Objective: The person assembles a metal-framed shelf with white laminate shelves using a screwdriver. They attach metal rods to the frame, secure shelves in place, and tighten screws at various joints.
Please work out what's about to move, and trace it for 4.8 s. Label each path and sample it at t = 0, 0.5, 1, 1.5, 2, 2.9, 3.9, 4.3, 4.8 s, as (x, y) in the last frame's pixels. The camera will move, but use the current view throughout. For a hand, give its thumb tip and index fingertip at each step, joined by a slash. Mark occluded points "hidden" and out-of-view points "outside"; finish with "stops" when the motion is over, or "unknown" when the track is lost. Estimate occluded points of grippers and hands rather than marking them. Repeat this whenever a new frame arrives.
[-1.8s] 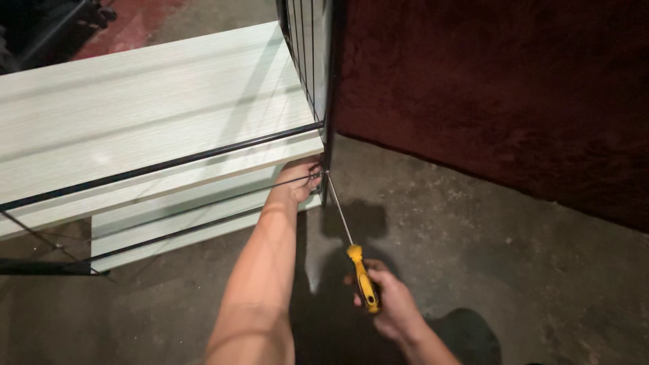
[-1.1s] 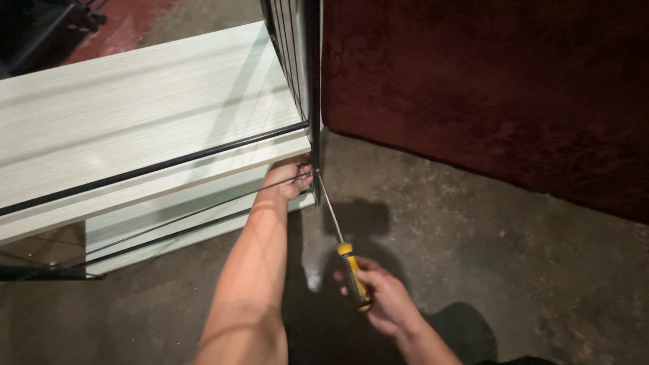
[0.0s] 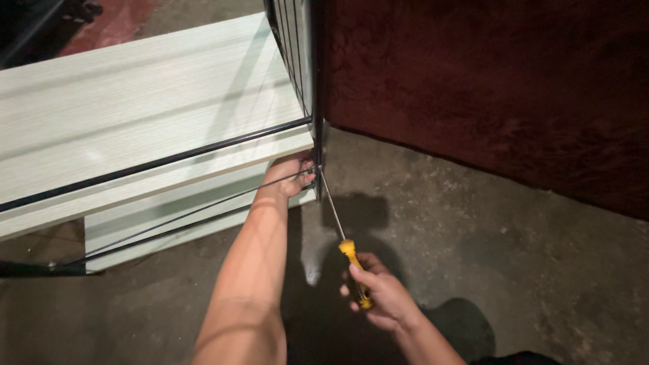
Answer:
thin black metal cross brace: (52, 266) (54, 252) (56, 249) (56, 250) (56, 252) (56, 256) (62, 273) (58, 264) (60, 268)
right hand: (355, 268)/(352, 262) (364, 271)/(356, 257) (353, 273)/(353, 263) (353, 269)/(349, 260) (371, 267)/(356, 253) (360, 269)/(353, 258) (371, 265)/(355, 258) (358, 270)/(351, 261) (366, 267)/(352, 257)

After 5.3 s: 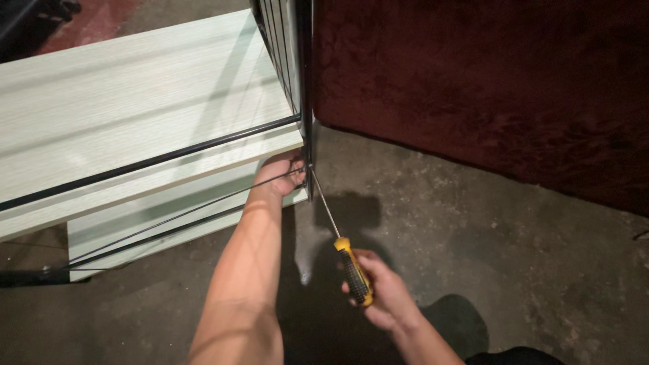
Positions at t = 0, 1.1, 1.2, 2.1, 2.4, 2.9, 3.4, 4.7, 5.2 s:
yellow and black screwdriver: (342, 244) (341, 243) (340, 243) (342, 241) (343, 240) (346, 243) (348, 243) (363, 264) (381, 263)
thin black metal cross brace: (46, 269) (45, 271) (46, 273) (55, 280) (69, 303) (42, 290) (43, 296) (49, 284) (60, 280)
long silver screw: (310, 166) (309, 165) (309, 165) (309, 165) (310, 165) (310, 168) (310, 168) (313, 183) (315, 186)
left hand: (296, 146)/(299, 150) (293, 145)/(297, 148) (294, 146)/(298, 147) (297, 159)/(300, 162) (300, 163)/(300, 163) (301, 168)/(299, 168) (303, 169)/(303, 169) (307, 191)/(317, 187) (314, 191)/(318, 190)
right hand: (362, 260)/(348, 252) (354, 268)/(347, 256) (351, 271)/(346, 255) (350, 266)/(347, 253) (350, 265)/(346, 252) (354, 268)/(350, 254) (357, 269)/(353, 253) (374, 291)/(370, 276) (398, 289)/(389, 273)

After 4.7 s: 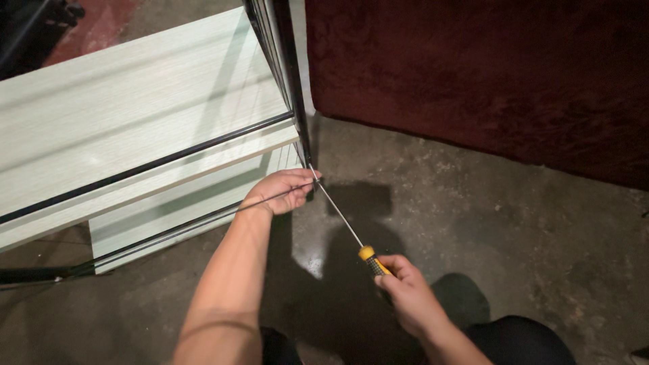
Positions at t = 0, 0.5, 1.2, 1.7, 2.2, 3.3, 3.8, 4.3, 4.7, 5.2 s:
yellow and black screwdriver: (366, 252) (384, 251) (422, 217) (369, 178) (367, 176) (414, 153) (430, 156) (424, 169) (431, 174) (429, 175)
thin black metal cross brace: (59, 278) (68, 274) (62, 279) (78, 263) (99, 277) (199, 243) (171, 233) (165, 226) (175, 221) (176, 219)
long silver screw: (313, 172) (315, 176) (311, 174) (332, 180) (334, 177) (382, 151) (399, 155) (394, 163) (400, 163) (403, 165)
left hand: (308, 181)/(318, 176) (315, 181)/(319, 180) (310, 179)/(314, 177) (331, 186)/(336, 188) (326, 181)/(333, 178) (200, 243)/(212, 234) (177, 210)/(193, 214) (168, 209)/(188, 207) (181, 204)/(199, 203) (181, 201)/(199, 200)
right hand: (377, 279)/(373, 264) (401, 277)/(392, 261) (422, 245)/(415, 229) (344, 190)/(349, 183) (340, 186)/(343, 180) (390, 160)/(390, 159) (407, 163)/(406, 162) (400, 172)/(404, 170) (406, 169)/(406, 169) (405, 174)/(406, 171)

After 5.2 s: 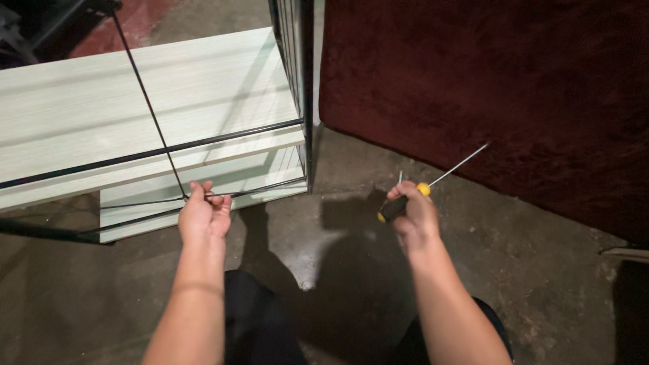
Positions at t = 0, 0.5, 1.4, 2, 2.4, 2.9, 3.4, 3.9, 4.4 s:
yellow and black screwdriver: (423, 189) (430, 204) (449, 207) (492, 210) (515, 226) (552, 220) (579, 222) (638, 211) (591, 184)
thin black metal cross brace: (186, 198) (223, 214) (364, 217) (410, 224) (417, 225) (451, 221) (475, 216) (522, 198) (499, 168)
long silver screw: (401, 177) (405, 194) (420, 197) (462, 196) (488, 208) (518, 210) (543, 206) (601, 190) (561, 168)
left hand: (191, 184)/(208, 186) (226, 205)/(242, 205) (374, 207)/(384, 216) (417, 219)/(423, 236) (424, 221)/(425, 238) (439, 249)/(445, 249) (425, 236)/(426, 213) (491, 169)/(499, 170) (473, 133)/(476, 129)
right hand: (402, 186)/(402, 183) (409, 205)/(408, 200) (429, 211)/(419, 188) (470, 208)/(464, 195) (493, 221)/(489, 204) (529, 221)/(519, 210) (552, 218)/(545, 208) (607, 198)/(604, 196) (564, 174)/(564, 175)

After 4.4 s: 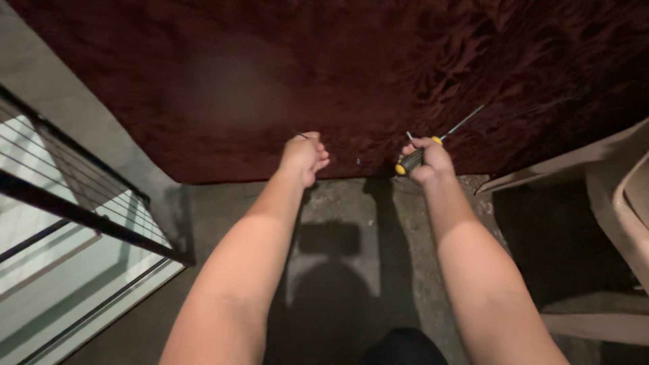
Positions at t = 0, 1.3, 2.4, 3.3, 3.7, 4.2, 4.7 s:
yellow and black screwdriver: (437, 141) (434, 147) (394, 182) outside hidden hidden hidden
thin black metal cross brace: (358, 160) (352, 152) (339, 146) hidden hidden hidden hidden
long silver screw: (410, 136) (408, 141) (363, 178) outside hidden hidden hidden
left hand: (317, 140)/(320, 134) (298, 124)/(300, 121) (351, 170)/(357, 168) outside unknown
right hand: (414, 140)/(415, 141) (413, 145)/(414, 144) (369, 189)/(371, 186) outside unknown

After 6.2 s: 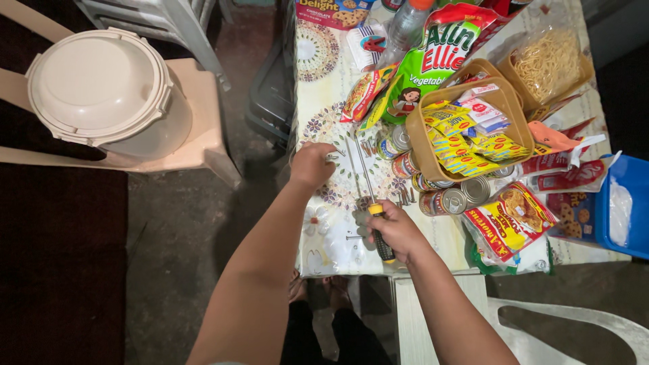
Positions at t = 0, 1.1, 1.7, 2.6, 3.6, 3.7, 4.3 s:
yellow and black screwdriver: (375, 209) (374, 210) (373, 208) (376, 220) (350, 293) (334, 327) outside
left hand: (330, 163)/(335, 151) (338, 155)/(343, 152) (341, 152)/(346, 150) (310, 167)/(311, 158) (292, 295)/(286, 282) (278, 336)/(270, 323) outside
right hand: (366, 219)/(365, 211) (366, 223)/(365, 213) (365, 220)/(365, 212) (369, 234)/(368, 227) (354, 311)/(340, 300) (340, 345)/(324, 334) outside

